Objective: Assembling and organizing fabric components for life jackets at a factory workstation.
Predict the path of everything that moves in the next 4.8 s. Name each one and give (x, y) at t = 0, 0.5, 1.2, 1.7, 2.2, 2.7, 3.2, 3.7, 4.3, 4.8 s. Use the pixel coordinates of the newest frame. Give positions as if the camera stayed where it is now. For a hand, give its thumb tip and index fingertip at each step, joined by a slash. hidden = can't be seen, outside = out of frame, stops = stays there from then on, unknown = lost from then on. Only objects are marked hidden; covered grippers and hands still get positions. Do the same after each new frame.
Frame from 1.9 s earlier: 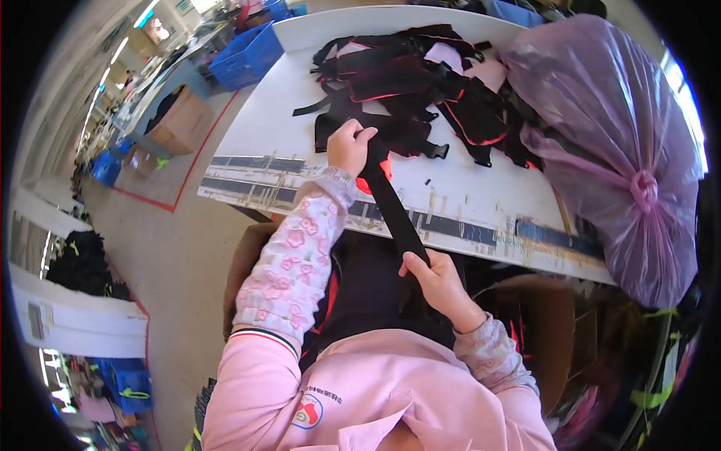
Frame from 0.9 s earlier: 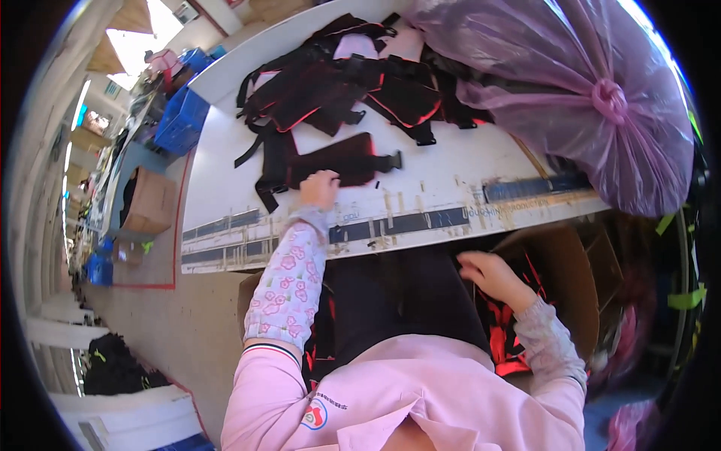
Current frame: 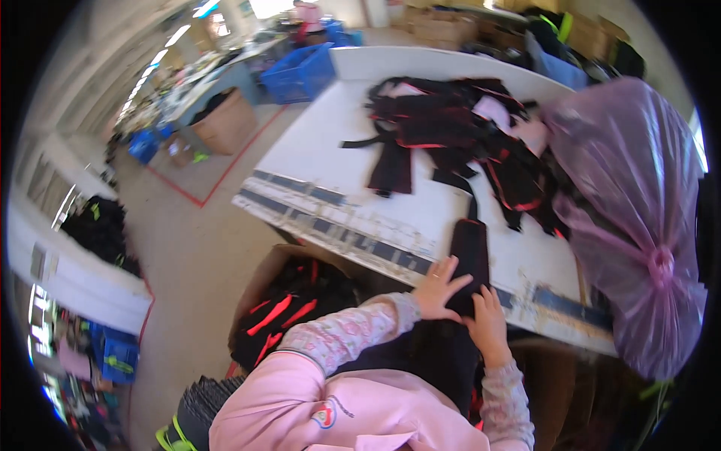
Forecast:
black and red padded strap piece: (469, 262) (470, 257) (461, 268) (464, 284) (467, 287) (461, 271) (470, 281) (466, 280) (501, 344) (535, 324)
left hand: (460, 320)/(472, 277) (463, 298)/(473, 281) (449, 283)/(463, 276) (447, 266)/(450, 273) (433, 265)/(455, 274) (426, 236)/(447, 253) (457, 269)/(455, 270) (461, 263)/(455, 262) (473, 206)/(471, 197) (436, 96)/(427, 86)
right hand: (473, 316)/(479, 302) (481, 292)/(485, 290) (488, 284)/(489, 277) (490, 274)/(487, 278) (498, 284)/(493, 287) (499, 276)/(488, 280) (445, 295)/(467, 285) (444, 297)/(467, 287) (492, 441)/(498, 438) (539, 187)/(544, 170)

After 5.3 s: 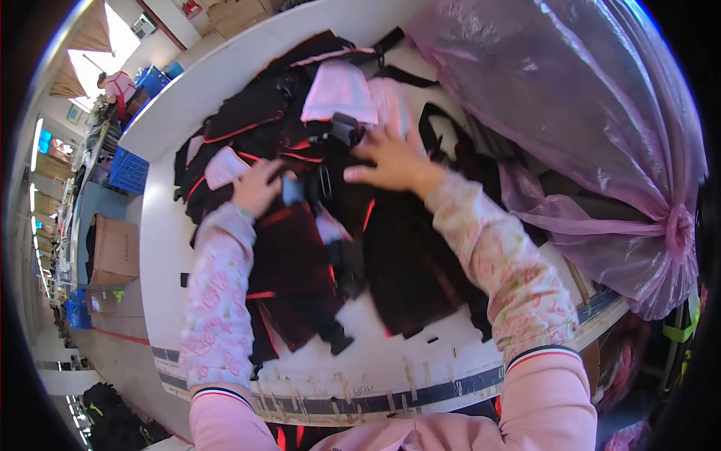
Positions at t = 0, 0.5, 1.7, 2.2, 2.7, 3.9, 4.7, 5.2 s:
black and red padded strap piece: (411, 265) (455, 338) (474, 308) (469, 354) (471, 361) (481, 389) (477, 408) (494, 432)
black and red padded strap piece: (288, 250) (247, 353) (248, 367) stops
black and red padded strap piece: hidden (213, 288) (225, 304) stops
pale pink padded strap piece: (392, 118) (392, 205) stops
left hand: (287, 179)/(280, 161) (308, 295)/(293, 258) (468, 357)/(463, 329) (484, 394)/(471, 372) (476, 381)/(469, 377) (479, 400)/(466, 383) (459, 404)/(475, 394) (471, 415)/(479, 411)
right hand: (353, 175)/(361, 147) (469, 294)/(479, 257) (482, 325)/(500, 303) (490, 377)/(497, 373) (495, 377)/(503, 372) (505, 395)/(511, 396) (517, 396)/(520, 395) (533, 413)/(519, 412)

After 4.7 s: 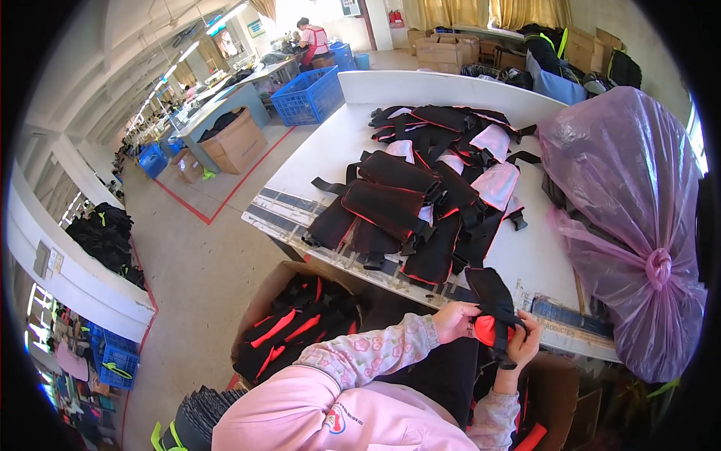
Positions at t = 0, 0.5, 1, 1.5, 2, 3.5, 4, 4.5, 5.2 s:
black and red padded strap piece: (493, 307) (504, 309) (494, 324) (489, 301) (490, 315) (510, 395) stops
black and red padded strap piece: (434, 253) (434, 253) (434, 253) (434, 253) (434, 253) (435, 242) (448, 259) (447, 269) (457, 287)
left hand: (480, 310)/(492, 309) (491, 298)/(495, 305) (478, 300)/(489, 305) (483, 280)/(477, 295) (496, 301)/(493, 306) (441, 264)/(441, 255) (457, 313)/(454, 284) (457, 303)/(456, 295) (438, 279)/(447, 282)
right hand: (519, 325)/(522, 324) (532, 316)/(523, 309) (529, 332)/(522, 330) (512, 321)/(495, 314) (479, 327)/(514, 308) (453, 339)/(467, 316) (473, 302)/(472, 289) (475, 298)/(477, 296) (492, 309)/(493, 302)

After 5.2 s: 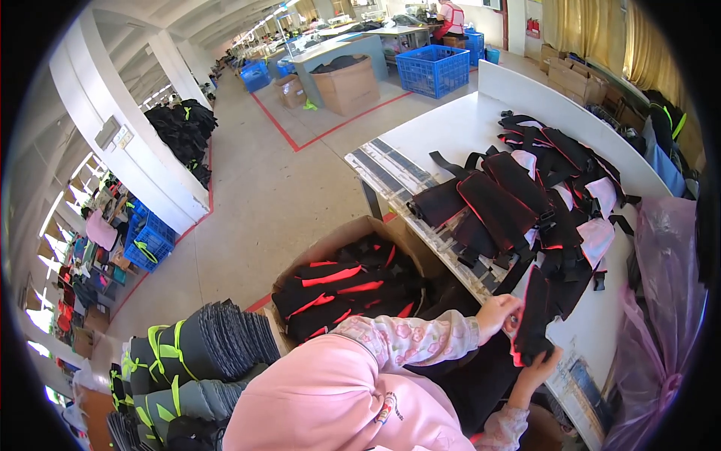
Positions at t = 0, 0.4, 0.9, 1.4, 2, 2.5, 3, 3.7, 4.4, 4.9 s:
black and red padded strap piece: (533, 318) (530, 318) (529, 319) (533, 304) (559, 328) (546, 314) (550, 323) (555, 330) (546, 293) (542, 334)
left hand: (520, 302)/(524, 308) (524, 347)/(523, 312) (506, 324)/(516, 313) (512, 320)/(527, 325) (527, 314)/(533, 320) (522, 307)/(533, 313) (532, 298)/(542, 310) (540, 329)/(541, 318) (552, 238)/(539, 234) (591, 241)/(587, 230)
right hand: (547, 352)/(550, 347) (540, 350)/(545, 344) (524, 350)/(529, 344) (535, 345)/(539, 344) (548, 349)/(548, 353) (548, 342)/(549, 343) (567, 345)/(554, 339) (518, 344)/(551, 336) (491, 347)/(520, 326) outside/(498, 444)

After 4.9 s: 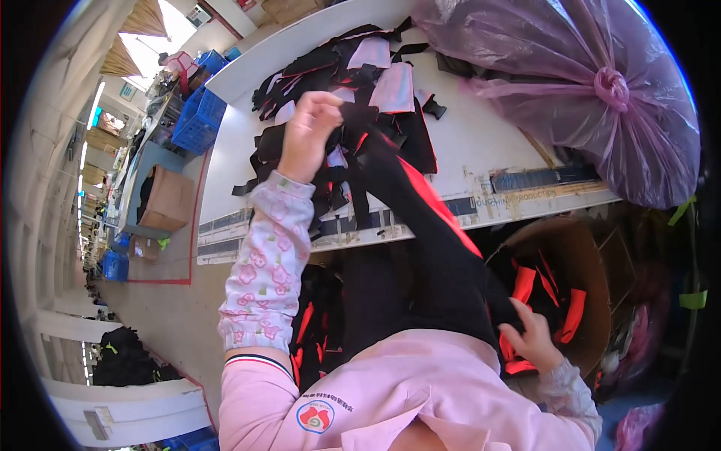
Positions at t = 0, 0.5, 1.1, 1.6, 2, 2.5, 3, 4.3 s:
black and red padded strap piece: (422, 209) (516, 342) hidden hidden hidden hidden hidden hidden
black and red padded strap piece: (415, 143) (417, 160) (418, 188) (442, 191) (435, 208) (441, 205) (436, 223) (361, 186)
left hand: (341, 119)/(335, 114) (432, 220)/(424, 210) (430, 240)/(431, 221) (427, 229)/(418, 213) (432, 226)/(444, 217) (417, 215)/(423, 219) (399, 221)/(412, 224) (372, 143)/(359, 154)
right hand: (503, 335)/(510, 305) (470, 234)/(465, 217) (439, 233)/(444, 229) (454, 211)/(448, 213) (476, 203)/(476, 211) (471, 203)/(451, 195) (484, 207)/(470, 208) (400, 241)/(405, 246)

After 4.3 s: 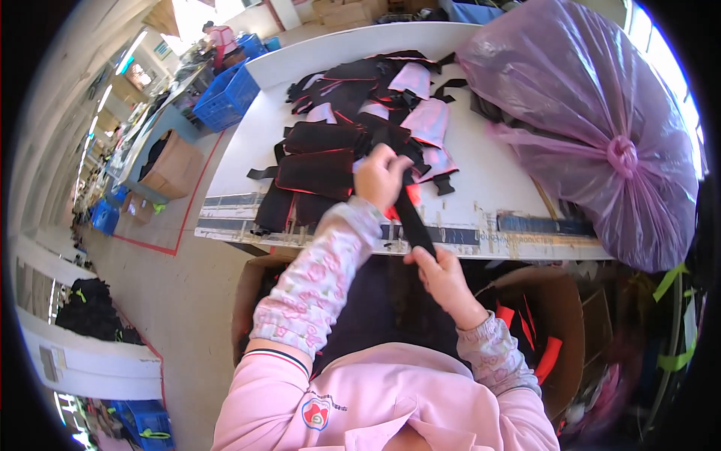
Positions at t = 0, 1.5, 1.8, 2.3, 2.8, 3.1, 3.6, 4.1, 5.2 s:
black and red padded strap piece: (400, 194) (517, 316) (517, 316) hidden hidden hidden hidden hidden hidden
black and red padded strap piece: (315, 173) (463, 227) (457, 229) (470, 217) (457, 234) (446, 237) (464, 230) (455, 235) (443, 220)
left hand: (408, 161)/(393, 168) (433, 250)/(444, 244) (447, 258)/(453, 251) (439, 255)/(442, 233) (439, 253)/(449, 250) (418, 231)/(425, 233) (422, 233)/(429, 237) (410, 213)/(424, 219) (412, 208)/(415, 219)
right hand: (415, 255)/(418, 261) (453, 262)/(464, 236) (461, 270)/(470, 254) (475, 245)/(477, 243) (481, 251)/(478, 248) (459, 241)/(455, 238) (484, 243)/(479, 245) (491, 235)/(476, 240) (486, 238)/(465, 235)

